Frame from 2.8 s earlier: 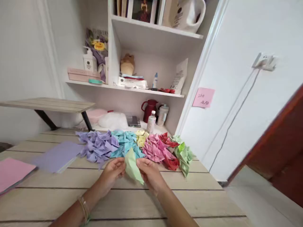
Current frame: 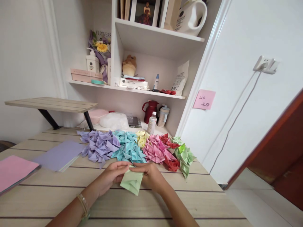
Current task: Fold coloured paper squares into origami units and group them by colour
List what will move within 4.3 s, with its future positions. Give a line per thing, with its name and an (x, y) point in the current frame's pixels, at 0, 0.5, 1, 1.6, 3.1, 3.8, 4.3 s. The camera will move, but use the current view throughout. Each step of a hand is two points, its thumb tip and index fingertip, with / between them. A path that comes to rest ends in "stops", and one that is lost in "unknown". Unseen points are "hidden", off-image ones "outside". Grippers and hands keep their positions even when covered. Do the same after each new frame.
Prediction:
light green origami paper: (132, 181) (134, 167) (132, 164) (132, 164) (131, 166) (127, 169) (133, 166)
left hand: (129, 167)/(131, 165) (130, 168)/(129, 166) (127, 163)/(124, 162) (130, 168)/(129, 159) (128, 168)/(129, 160) (124, 171)/(130, 158) (128, 169)/(133, 158)
right hand: (137, 175)/(129, 171) (139, 162)/(138, 165) (137, 166)/(137, 160) (137, 166)/(136, 158) (135, 168)/(132, 163) (133, 173)/(128, 167) (137, 165)/(136, 163)

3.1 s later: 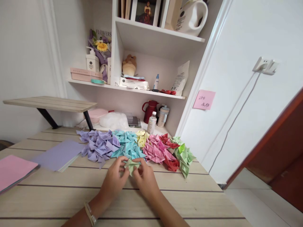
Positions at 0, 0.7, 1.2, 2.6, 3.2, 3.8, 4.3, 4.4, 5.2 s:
left hand: (128, 168)/(129, 160) (124, 171)/(130, 158) (128, 169)/(133, 158) (128, 166)/(127, 165) (126, 163)/(127, 158) (126, 161)/(127, 157) (130, 172)/(134, 166) (128, 167)/(131, 168) (130, 167)/(131, 165)
right hand: (135, 168)/(132, 163) (133, 173)/(128, 167) (137, 165)/(136, 163) (137, 167)/(135, 164) (136, 167)/(136, 164) (137, 166)/(137, 163) (137, 167)/(136, 164) stops

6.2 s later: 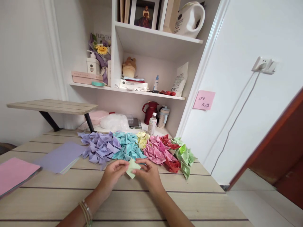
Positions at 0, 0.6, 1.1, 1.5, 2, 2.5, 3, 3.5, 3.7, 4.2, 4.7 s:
light green origami paper: (133, 168) (134, 168) (132, 168) (131, 166) (131, 166) (135, 166) (131, 172) (131, 174) (130, 175) (126, 179) (131, 167)
left hand: (129, 166)/(129, 165) (132, 172)/(136, 172) (133, 177)/(134, 169) (133, 174)/(131, 169) (132, 174)/(130, 168) (133, 171)/(131, 168) (132, 170)/(134, 168) (132, 173)/(134, 175) (131, 168)/(133, 175) (126, 164)/(127, 166) (132, 167)/(131, 166)
right hand: (134, 173)/(136, 164) (135, 169)/(134, 164) (135, 169)/(132, 163) (134, 171)/(131, 163) (134, 170)/(131, 163) (141, 169)/(136, 165) (136, 170)/(134, 164) (136, 173)/(133, 174) (137, 172)/(134, 174) (129, 176)/(129, 179) (132, 170)/(133, 169)

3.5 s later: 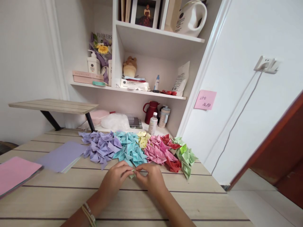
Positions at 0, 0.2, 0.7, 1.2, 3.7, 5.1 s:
light green origami paper: (132, 174) (131, 174) (127, 179) (132, 166) hidden hidden
pink origami paper: (16, 173) (16, 173) (16, 173) (16, 173) (129, 160) (126, 157)
left hand: (132, 172)/(135, 174) (131, 168)/(133, 174) (127, 164)/(127, 166) (132, 167)/(131, 165) (125, 162)/(122, 147) (132, 170)/(128, 161)
right hand: (137, 173)/(133, 173) (138, 172)/(135, 173) (130, 176)/(130, 178) (133, 169)/(134, 169) (147, 161)/(143, 155) (137, 162)/(139, 165)

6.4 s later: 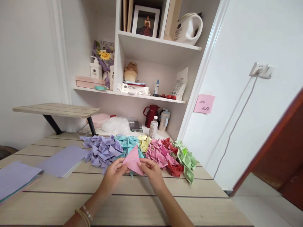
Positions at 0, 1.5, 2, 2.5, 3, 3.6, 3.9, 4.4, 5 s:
pink origami paper: (134, 162) (134, 181) (135, 171) (134, 169) (132, 167) (130, 164) (133, 168) (134, 166) (133, 170)
left hand: (130, 165)/(130, 160) (131, 168)/(131, 168) (131, 171)/(131, 166) (129, 165)/(128, 167) (131, 171)/(130, 162) (129, 166)/(130, 161) (129, 171)/(134, 161) (129, 167)/(130, 162) (129, 166)/(128, 164)
right hand: (139, 165)/(138, 161) (139, 173)/(134, 170) (139, 167)/(140, 168) (142, 164)/(142, 164) (139, 168)/(137, 163) (135, 170)/(134, 165) (139, 168)/(135, 161) (136, 169)/(137, 166) (138, 166)/(138, 165)

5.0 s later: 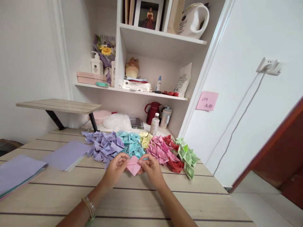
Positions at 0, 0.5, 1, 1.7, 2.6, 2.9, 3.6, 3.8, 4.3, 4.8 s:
pink origami paper: (134, 165) (132, 162) (134, 165) (133, 168) (131, 170) (132, 173) (132, 173) (131, 170) stops
left hand: (130, 161)/(130, 159) (132, 165)/(134, 160) (132, 166)/(134, 159) (132, 166)/(135, 166) (131, 164)/(134, 168) (131, 165)/(133, 168) (131, 164)/(132, 165) (129, 161)/(130, 161) (131, 164)/(133, 164) (131, 165)/(134, 167)
right hand: (139, 161)/(139, 161) (138, 166)/(134, 161) (139, 166)/(135, 159) (135, 166)/(135, 162) (136, 168)/(133, 166) (136, 172)/(133, 174) (133, 167)/(133, 169) (133, 168)/(133, 168) (135, 169)/(134, 170) (134, 169)/(131, 168)

